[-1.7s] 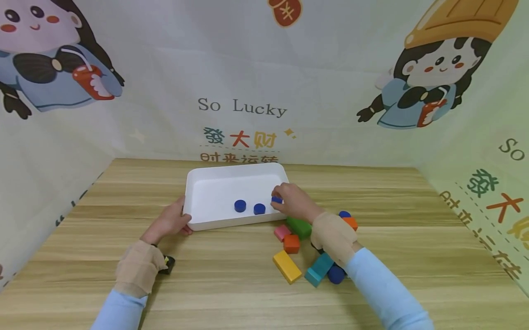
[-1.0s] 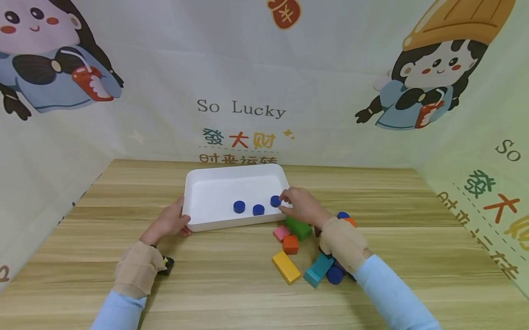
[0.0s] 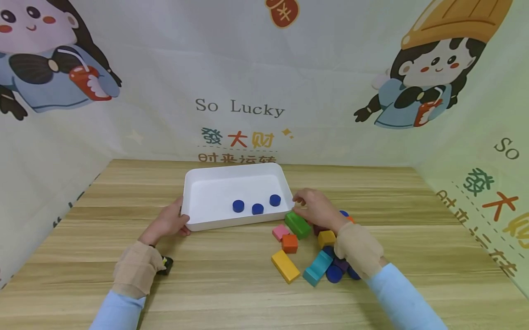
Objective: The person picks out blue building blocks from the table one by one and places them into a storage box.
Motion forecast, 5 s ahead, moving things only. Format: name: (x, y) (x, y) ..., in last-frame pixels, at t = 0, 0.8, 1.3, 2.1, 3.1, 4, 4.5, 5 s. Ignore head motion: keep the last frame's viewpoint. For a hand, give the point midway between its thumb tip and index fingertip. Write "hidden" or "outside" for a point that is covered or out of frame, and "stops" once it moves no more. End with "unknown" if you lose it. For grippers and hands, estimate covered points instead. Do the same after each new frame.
blue round block: (344, 214) (344, 214) (344, 214) (344, 214) (341, 216) (340, 215) (340, 211) (332, 203)
right hand: (285, 203) (300, 203) (310, 206) (330, 212) (328, 211) (326, 212) (326, 208) (318, 200)

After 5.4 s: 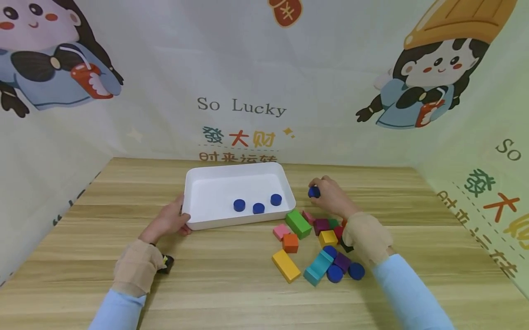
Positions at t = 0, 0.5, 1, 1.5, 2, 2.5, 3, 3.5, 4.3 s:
blue round block: (314, 192) (294, 188) (285, 186) (273, 186) (266, 187) (264, 185) (265, 189) (266, 191) (266, 194)
right hand: (301, 191) (283, 187) (274, 186) (265, 185) (259, 185) (255, 184) (258, 187) stops

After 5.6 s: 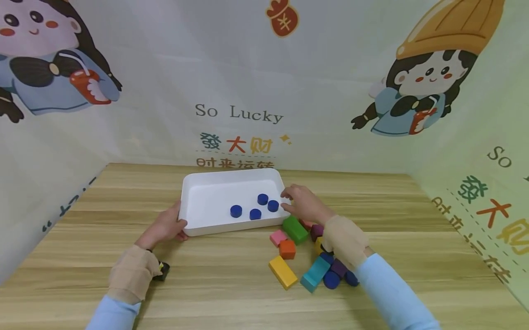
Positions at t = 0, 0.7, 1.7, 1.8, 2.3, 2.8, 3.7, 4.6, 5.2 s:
right hand: (274, 199) (283, 204) (297, 216) (298, 216) (306, 222) (316, 227) (326, 247) (332, 267) (334, 269)

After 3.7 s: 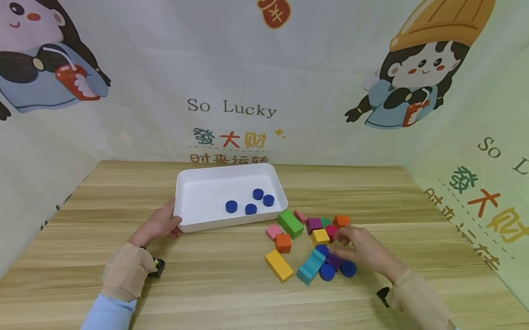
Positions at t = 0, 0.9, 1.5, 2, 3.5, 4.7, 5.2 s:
blue round block: (348, 269) (347, 266) (347, 266) (348, 266) (295, 214) (251, 187) (244, 184)
right hand: (322, 241) (327, 260) (329, 262) (331, 263) (282, 214) (242, 187) (235, 183)

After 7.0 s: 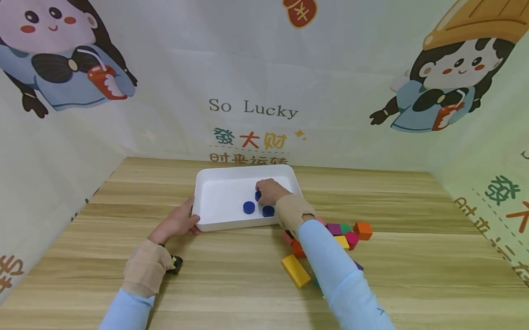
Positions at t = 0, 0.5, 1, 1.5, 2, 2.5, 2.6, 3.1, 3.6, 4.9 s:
right hand: (253, 193) (252, 193) (254, 190) (261, 187) (266, 189) (270, 194) (270, 194) (275, 197) (281, 201) (299, 215)

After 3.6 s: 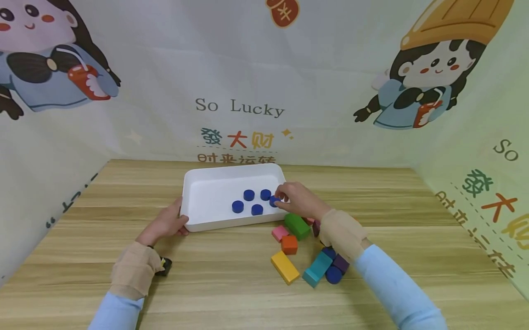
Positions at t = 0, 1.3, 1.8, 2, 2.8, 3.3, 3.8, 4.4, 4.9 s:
right hand: (269, 199) (287, 213) (295, 221) (299, 225) (309, 238) (319, 243) (323, 262) (321, 269) (320, 270)

